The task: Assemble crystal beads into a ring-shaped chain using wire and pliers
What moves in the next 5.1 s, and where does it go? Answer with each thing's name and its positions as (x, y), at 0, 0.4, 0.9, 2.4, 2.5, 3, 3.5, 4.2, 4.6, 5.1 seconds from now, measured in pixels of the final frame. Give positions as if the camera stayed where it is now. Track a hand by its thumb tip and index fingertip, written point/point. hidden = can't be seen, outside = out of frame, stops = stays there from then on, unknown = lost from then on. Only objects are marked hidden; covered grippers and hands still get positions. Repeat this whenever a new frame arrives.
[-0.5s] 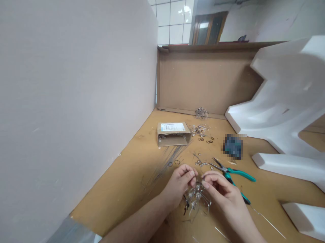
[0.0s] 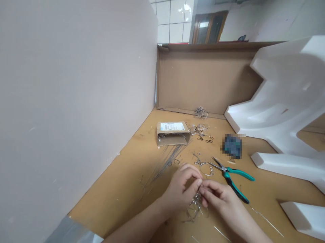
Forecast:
crystal bead and wire chain: (196, 200) (197, 198) (199, 195) (204, 205) (203, 203) (198, 193) (195, 182) (201, 176) (201, 172) (200, 173)
left hand: (200, 181)/(202, 184) (201, 185)/(196, 183) (199, 182)/(198, 186) (205, 193)/(207, 192) (201, 184)/(203, 181) (193, 175)/(195, 179) (188, 171)/(191, 176) (195, 190)/(198, 192) (193, 179)/(198, 175) (191, 174)/(197, 174)
right hand: (198, 188)/(199, 196) (201, 181)/(200, 186) (201, 183)/(200, 188) (209, 183)/(211, 188) (209, 183)/(210, 188) (208, 184)/(210, 189) (208, 190)/(211, 195) (205, 181)/(202, 174) (200, 183)/(200, 176) (205, 182)/(205, 181)

